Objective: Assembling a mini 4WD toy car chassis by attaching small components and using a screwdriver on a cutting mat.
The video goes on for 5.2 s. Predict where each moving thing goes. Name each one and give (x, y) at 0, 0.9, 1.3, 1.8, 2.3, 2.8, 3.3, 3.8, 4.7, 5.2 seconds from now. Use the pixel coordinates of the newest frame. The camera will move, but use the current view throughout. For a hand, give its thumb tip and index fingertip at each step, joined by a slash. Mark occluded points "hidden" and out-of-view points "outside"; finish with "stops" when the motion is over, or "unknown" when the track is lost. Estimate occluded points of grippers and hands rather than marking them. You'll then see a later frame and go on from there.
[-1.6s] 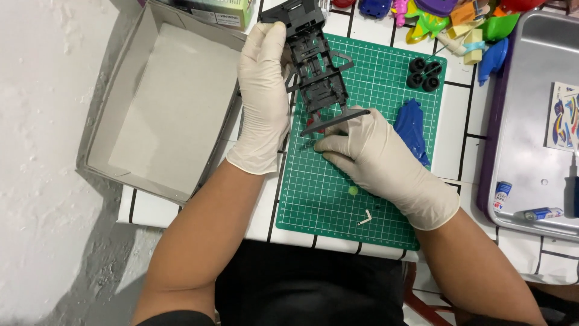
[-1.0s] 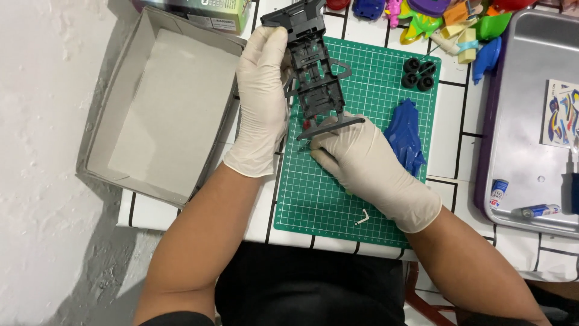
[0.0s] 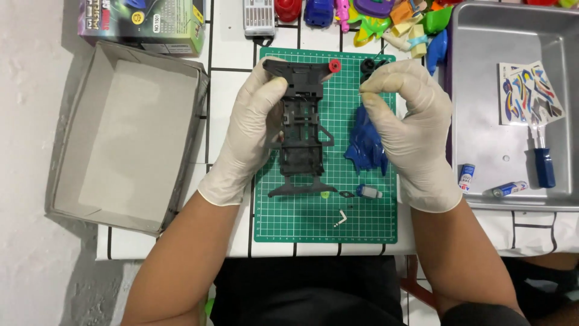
black toy car chassis: (301, 127) (319, 140) (320, 142) (321, 140) (322, 141) (321, 144) (324, 139) (323, 142) (318, 135) (292, 102)
red guide roller: (335, 66) (354, 89) (355, 89) (353, 86) (353, 87) (353, 90) (355, 85) (355, 90) (351, 80) (308, 36)
left hand: (284, 82)/(297, 61) (318, 110)/(321, 99) (322, 111)/(333, 91) (328, 117)/(338, 86) (330, 124)/(326, 107) (328, 125)/(329, 106) (324, 117)/(333, 98) (328, 121)/(335, 101) (312, 106)/(310, 96) (266, 67)/(267, 50)
right hand: (362, 87)/(365, 92) (363, 81)/(366, 85) (362, 80)/(364, 85) (360, 81)/(362, 82) (359, 82)/(363, 86) (359, 84)/(362, 88) (364, 82)/(365, 83) (366, 86)/(366, 92) (352, 96)/(360, 74) (348, 96)/(345, 93)

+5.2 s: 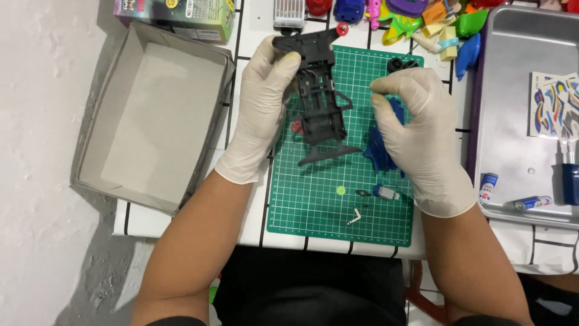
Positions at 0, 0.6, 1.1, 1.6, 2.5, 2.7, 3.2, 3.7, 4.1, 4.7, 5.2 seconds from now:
black toy car chassis: (318, 95) (306, 86) (310, 93) (322, 132) (328, 168) (327, 170) (327, 171) (326, 171) (325, 170) (322, 159) (303, 112)
red guide roller: (342, 29) (323, 11) (337, 22) (381, 96) (387, 164) (387, 167) (386, 168) (383, 169) (384, 167) (382, 149) (360, 57)
red guide roller: hidden hidden hidden (395, 80) (361, 112) (355, 116) (354, 117) (354, 119) (353, 117) (341, 100) (285, 37)
left hand: (297, 57)/(299, 40) (277, 48)/(280, 34) (286, 49)/(293, 30) (330, 87)/(333, 83) (352, 135)/(358, 136) (352, 138)/(363, 137) (352, 139)/(365, 137) (352, 142)/(356, 142) (351, 141)/(362, 139) (345, 125)/(343, 125) (296, 59)/(309, 43)
right hand: (376, 93)/(373, 89) (316, 137)/(313, 133) (316, 137)/(307, 131) (393, 80)/(394, 71) (361, 115)/(363, 104) (356, 121)/(356, 108) (355, 122)/(356, 107) (356, 124)/(353, 109) (354, 123)/(355, 107) (388, 89)/(387, 91) (324, 136)/(342, 144)

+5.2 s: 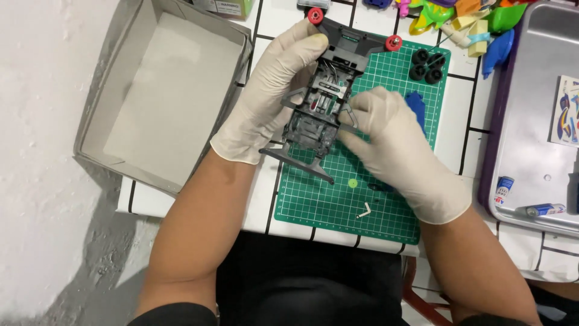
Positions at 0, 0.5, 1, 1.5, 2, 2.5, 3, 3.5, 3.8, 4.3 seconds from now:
black toy car chassis: (326, 98) (332, 98) (330, 95) (332, 99) (330, 105) (347, 125) (358, 154) stops
red guide roller: (394, 43) (397, 47) (394, 45) (398, 50) (398, 61) (410, 96) (415, 140) hidden hidden hidden
red guide roller: (315, 15) (321, 21) (318, 19) (324, 21) (327, 26) (355, 53) (380, 93) stops
left hand: (325, 40)/(339, 24) (332, 47)/(340, 32) (330, 45)/(338, 30) (334, 45)/(344, 29) (334, 50)/(343, 43) (363, 82)/(364, 76) (383, 120)/(366, 123) (385, 125)/(377, 124) stops
right hand: (340, 126)/(359, 136) (334, 128)/(321, 123) (322, 126)/(309, 120) (340, 125)/(321, 122) (342, 134)/(348, 131) (426, 76)/(422, 81) (405, 84)/(408, 87) (394, 86)/(397, 90) stops

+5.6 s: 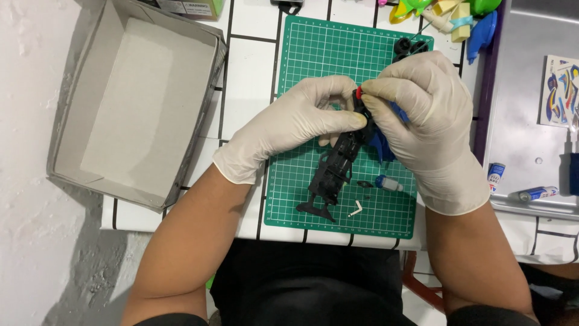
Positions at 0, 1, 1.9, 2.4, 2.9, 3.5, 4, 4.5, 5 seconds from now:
black toy car chassis: (339, 158) (339, 158) (342, 154) (338, 159) (336, 160) (334, 160) (336, 159) (307, 78) (296, 66)
red guide roller: hidden hidden hidden hidden hidden hidden hidden (346, 3) outside
red guide roller: (358, 92) (358, 92) (358, 90) (355, 94) (354, 92) (355, 94) (352, 91) (264, 3) outside
left hand: (365, 121)/(353, 120) (364, 122)/(356, 119) (366, 119)/(356, 118) (364, 123)/(359, 114) (363, 124)/(359, 112) (362, 125)/(357, 115) (364, 122)/(357, 112) (286, 27)/(292, 1) (265, 12)/(269, 11)
right hand: (365, 86)/(369, 86) (361, 87)/(372, 86) (370, 93)/(379, 77) (359, 91)/(364, 88) (360, 92)/(366, 88) (360, 93)/(365, 88) (359, 88)/(361, 86) (411, 65)/(405, 53) (308, 124)/(287, 127)

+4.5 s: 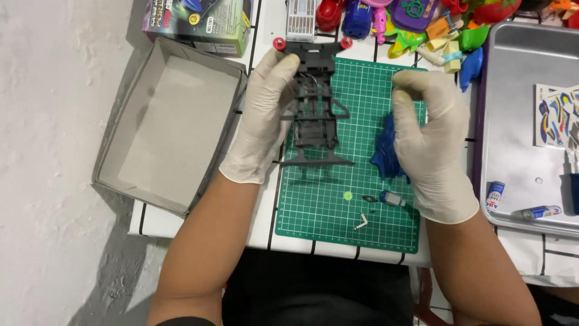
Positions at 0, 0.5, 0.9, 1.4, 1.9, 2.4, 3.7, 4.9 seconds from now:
black toy car chassis: (314, 101) (305, 92) (311, 95) (311, 85) (304, 79) (306, 83) (305, 85) (302, 63)
red guide roller: (346, 43) (328, 29) (337, 31) (326, 17) (319, 20) (313, 23) hidden hidden
red guide roller: (280, 43) (261, 38) (271, 40) (265, 40) (254, 43) (259, 45) (257, 43) hidden
red guide roller: hidden hidden hidden hidden (367, 110) (362, 119) (352, 127) (349, 102)
left hand: (296, 61)/(302, 41) (280, 50)/(283, 49) (286, 55)/(292, 45) (283, 53)/(282, 41) (271, 49)/(268, 30) (275, 52)/(271, 35) (274, 51)/(270, 31) (297, 61)/(272, 28)
right hand: (402, 90)/(396, 81) (315, 141)/(297, 143) (337, 137)/(313, 125) (324, 132)/(311, 123) (366, 113)/(362, 101) (361, 125)/(359, 112) (352, 134)/(349, 119) (356, 120)/(368, 124)

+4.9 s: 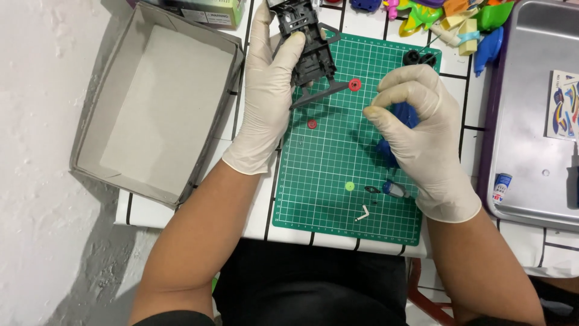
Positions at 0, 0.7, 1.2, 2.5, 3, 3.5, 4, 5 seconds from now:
black toy car chassis: (304, 38) (291, 32) (292, 33) (318, 53) stops
red guide roller: (355, 85) (349, 70) (349, 72) (357, 102) (356, 104) stops
left hand: (299, 36)/outside (288, 31)/outside (289, 32)/outside (323, 57)/(293, 9) (326, 60)/(295, 12) (322, 57)/(293, 9) (324, 56)/(296, 10) (324, 56)/(304, 13)
right hand: (363, 106)/(376, 110) (304, 140)/(302, 135) (302, 139)/(304, 137) (362, 99)/(367, 97) (361, 99)/(366, 97) (359, 100)/(359, 96) (358, 98)/(362, 99) (357, 101)/(362, 101)

